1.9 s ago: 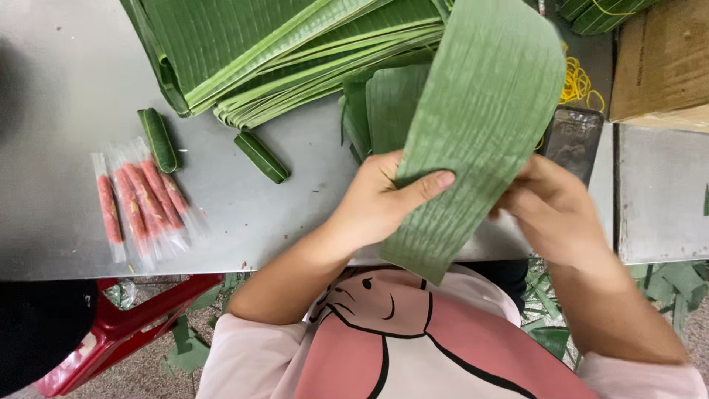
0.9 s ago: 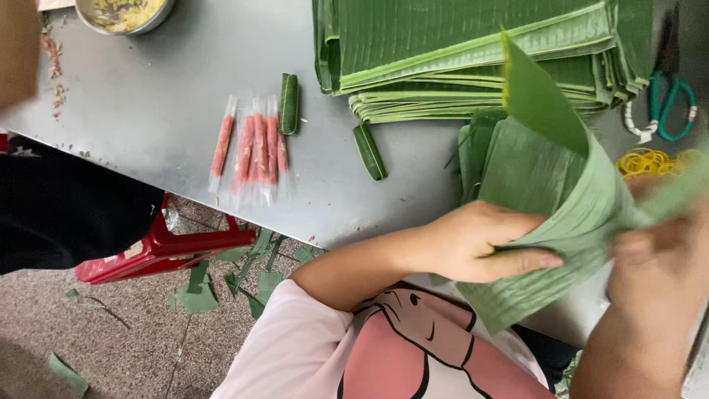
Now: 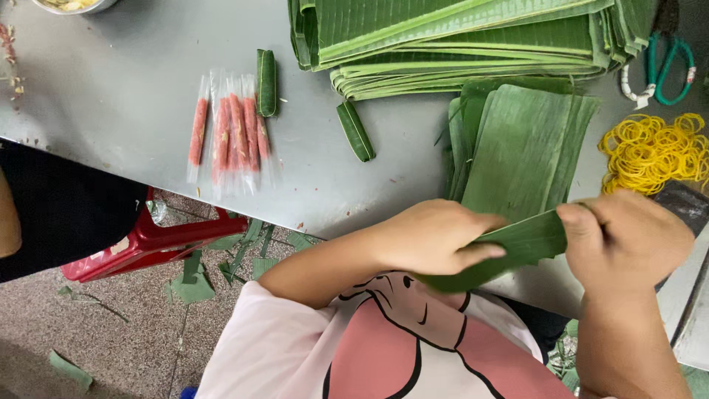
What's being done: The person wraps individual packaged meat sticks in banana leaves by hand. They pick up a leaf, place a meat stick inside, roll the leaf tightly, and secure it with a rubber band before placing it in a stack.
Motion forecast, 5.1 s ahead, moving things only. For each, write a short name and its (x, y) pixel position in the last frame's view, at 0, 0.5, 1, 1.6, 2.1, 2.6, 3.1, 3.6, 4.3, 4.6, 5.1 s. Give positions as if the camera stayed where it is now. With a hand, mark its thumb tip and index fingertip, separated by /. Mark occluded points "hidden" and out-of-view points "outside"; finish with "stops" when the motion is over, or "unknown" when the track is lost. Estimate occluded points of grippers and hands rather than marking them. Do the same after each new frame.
banana leaf strip wrapper: (515, 246) (494, 174) (504, 178) (501, 174) (502, 176) (501, 170) (503, 156) (503, 190) (505, 199) (498, 194) (504, 166)
pink meat stick in plastic: (198, 131) (185, 129) (381, 165) (516, 202) (523, 206) hidden hidden hidden hidden hidden hidden
pale rectangular banana leaf piece: (521, 150) (521, 150) (521, 150) (521, 150) (521, 150) (521, 150) (521, 150) (598, 159) (582, 179) (569, 180) hidden
left hand: (500, 258)/(507, 235) (173, 124)/(153, 121) (356, 172)/(361, 159) (463, 197)/(457, 192) (473, 228)/(483, 205) (478, 218)/(482, 198) (488, 181)/(490, 167) (475, 255)/(492, 228) (498, 208)/(494, 190) (492, 201)/(488, 181) (500, 176)/(499, 158)
right hand: (540, 207)/(554, 204) (490, 219)/(475, 197) (471, 244)/(488, 187) (514, 214)/(527, 219) (507, 244)/(513, 211) (496, 223)/(501, 200) (508, 195)/(508, 173) (512, 214)/(516, 185) (501, 234)/(510, 206) (506, 209)/(509, 187) (511, 185)/(516, 165)

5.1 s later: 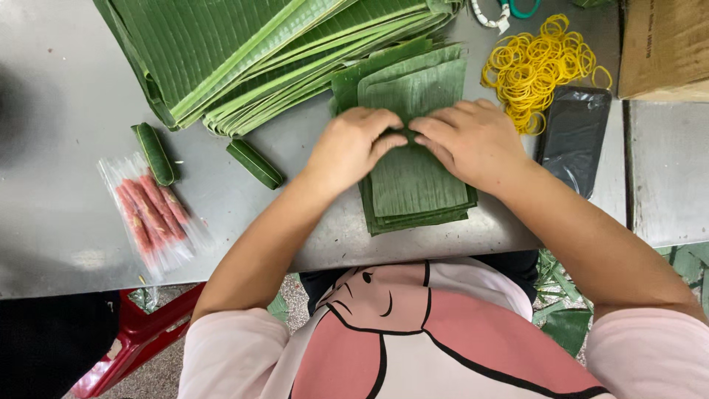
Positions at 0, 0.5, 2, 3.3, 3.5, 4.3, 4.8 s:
banana leaf strip wrapper: (408, 133) (407, 119) (416, 188) (450, 225) (447, 211) (398, 192) (395, 177)
yellow rubber band: hidden hidden hidden hidden hidden (434, 187) (392, 179)
left hand: (407, 145)/(397, 128) (400, 144)/(395, 114) (408, 217)/(422, 145) (441, 263)/(442, 175) (449, 245)/(438, 168) (396, 261)/(426, 148) (402, 229)/(384, 127)
right hand: (419, 149)/(416, 129) (429, 145)/(416, 120) (415, 233)/(410, 173) (450, 181)/(439, 185) (466, 171)/(438, 167) (453, 172)/(449, 178) (418, 238)/(430, 234)

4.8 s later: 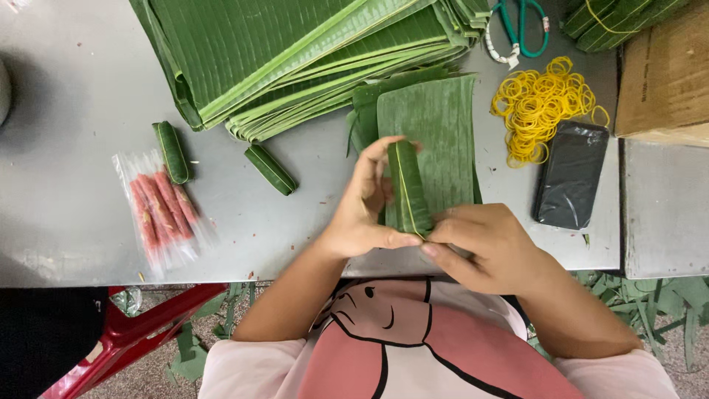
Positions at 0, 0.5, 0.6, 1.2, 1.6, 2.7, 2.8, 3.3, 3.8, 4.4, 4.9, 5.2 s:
banana leaf strip wrapper: (409, 188) (352, 178) (383, 229) (399, 221) (306, 214) (232, 172) (230, 172) (221, 179) stops
yellow rubber band: (405, 191) (399, 203) (427, 183) (386, 219) (305, 214) hidden hidden hidden (222, 179) stops
large banana leaf: (249, 50) (249, 50) (249, 50) (249, 50) (249, 50) (345, 14) (325, 38) (353, 92) (508, 27) (381, 44) stops
banana leaf strip wrapper: hidden hidden hidden hidden hidden hidden hidden hidden (80, 205) (412, 249) (428, 265) (466, 207)
left hand: (414, 238)/(399, 142) (379, 203)/(313, 139) (413, 243)/(341, 207) (409, 281)/(394, 167) (324, 255)/(277, 169) (243, 171)/(177, 161) (270, 176)/(194, 148) (239, 134)/(259, 116) (17, 190)/(11, 176) (375, 170)/(399, 183) (438, 251)/(438, 237) (435, 250)/(431, 203)
right hand: (426, 249)/(438, 245) (514, 228)/(446, 216) (447, 200)/(422, 154) (420, 206)/(385, 190) (327, 154)/(327, 150) outside outside (463, 122)/(455, 127) (513, 54)/(501, 60) (426, 252)/(394, 218) (432, 224)/(458, 216) (505, 180)/(502, 168)

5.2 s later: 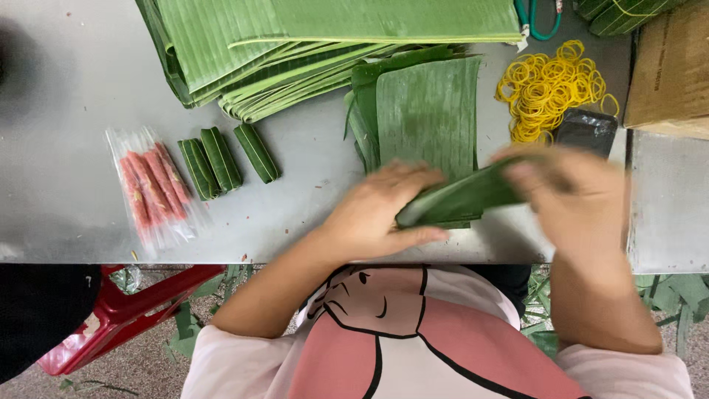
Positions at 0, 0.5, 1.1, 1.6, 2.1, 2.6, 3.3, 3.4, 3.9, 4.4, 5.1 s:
banana leaf strip wrapper: (471, 196) (422, 139) (420, 136) (428, 137) (428, 137) (435, 131) (434, 126) (433, 127) (433, 133) (432, 126) (425, 158)
pink meat stick in plastic: (135, 195) (135, 195) (108, 151) (410, 164) (427, 181) hidden hidden hidden hidden hidden hidden
left hand: (437, 238)/(435, 191) (286, 169)/(273, 174) (138, 162)/(136, 171) (373, 153)/(387, 148) (401, 181)/(393, 175) (418, 168)/(420, 153) (418, 165)/(417, 143) (414, 173)/(416, 162) (421, 173)/(418, 160) (419, 152)/(417, 137) (399, 221)/(404, 201)
right hand: (513, 169)/(510, 157) (416, 202)/(400, 180) (401, 206)/(401, 166) (459, 182)/(444, 172) (449, 186)/(459, 183) (441, 182)/(436, 164) (435, 165)/(435, 150) (434, 166)/(434, 150) (442, 181)/(441, 157) (439, 155)/(438, 136) (442, 188)/(435, 167)

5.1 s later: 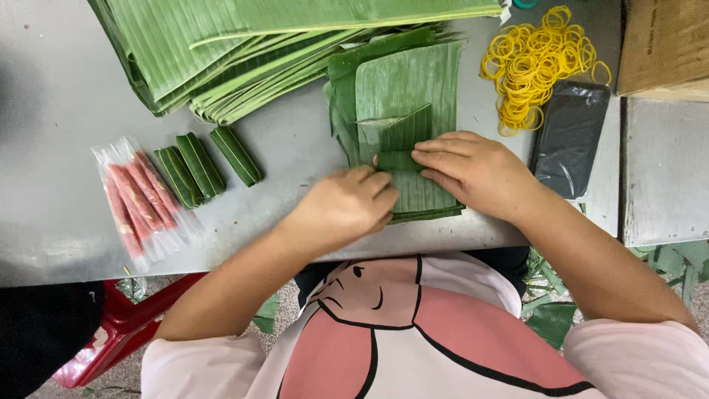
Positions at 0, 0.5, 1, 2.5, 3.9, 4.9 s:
banana leaf strip wrapper: (402, 150) (417, 142) (411, 139) (396, 112) (432, 213) (442, 222)
pale rectangular banana leaf piece: (407, 89) (408, 85) (411, 84) (418, 142) hidden hidden
left hand: (383, 217)/(385, 196) (408, 146)/(391, 132) (399, 149)/(393, 131) (395, 123)/(385, 80) (421, 227)/(439, 155) (434, 239)/(450, 175)
right hand: (426, 179)/(416, 157) (431, 151)/(441, 129) (423, 149)/(419, 129) (420, 132)/(425, 84) (421, 228)/(414, 193) (461, 179)/(454, 172)

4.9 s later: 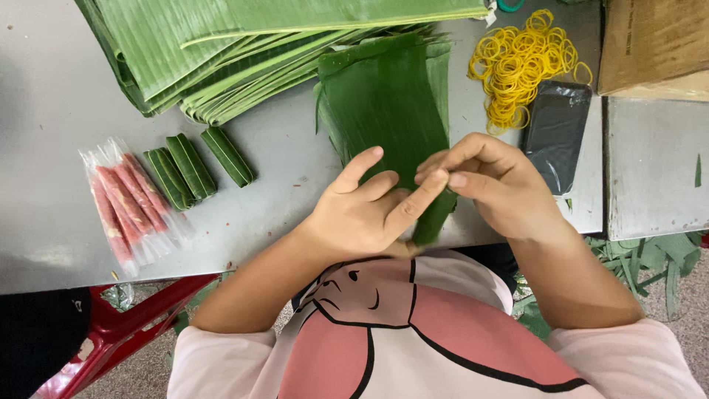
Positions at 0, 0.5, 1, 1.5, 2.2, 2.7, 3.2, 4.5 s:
banana leaf strip wrapper: (435, 216) (420, 201) (423, 181) (391, 156) (385, 198) (387, 208) (212, 165) (196, 161)
yellow rubber band: hidden hidden (449, 141) (393, 175) (419, 162) (413, 203) (214, 165) (204, 165)
green banana leaf piece: (382, 105) (382, 105) (382, 105) (382, 105) (382, 105) (382, 105) (382, 105) (415, 115)
left hand: (427, 234)/(442, 170) (427, 248)/(399, 151) (421, 242)/(423, 127) (400, 209)/(370, 101) (418, 213)/(358, 166) (393, 265)/(388, 159) (245, 197)/(181, 133) (351, 123)/(354, 106)
right hand: (453, 175)/(446, 168) (492, 71)/(493, 65) (456, 150)/(461, 144) (411, 223)/(420, 215) (416, 182)/(390, 132) (413, 176)/(393, 175) (363, 196)/(376, 132) (448, 141)/(455, 155)

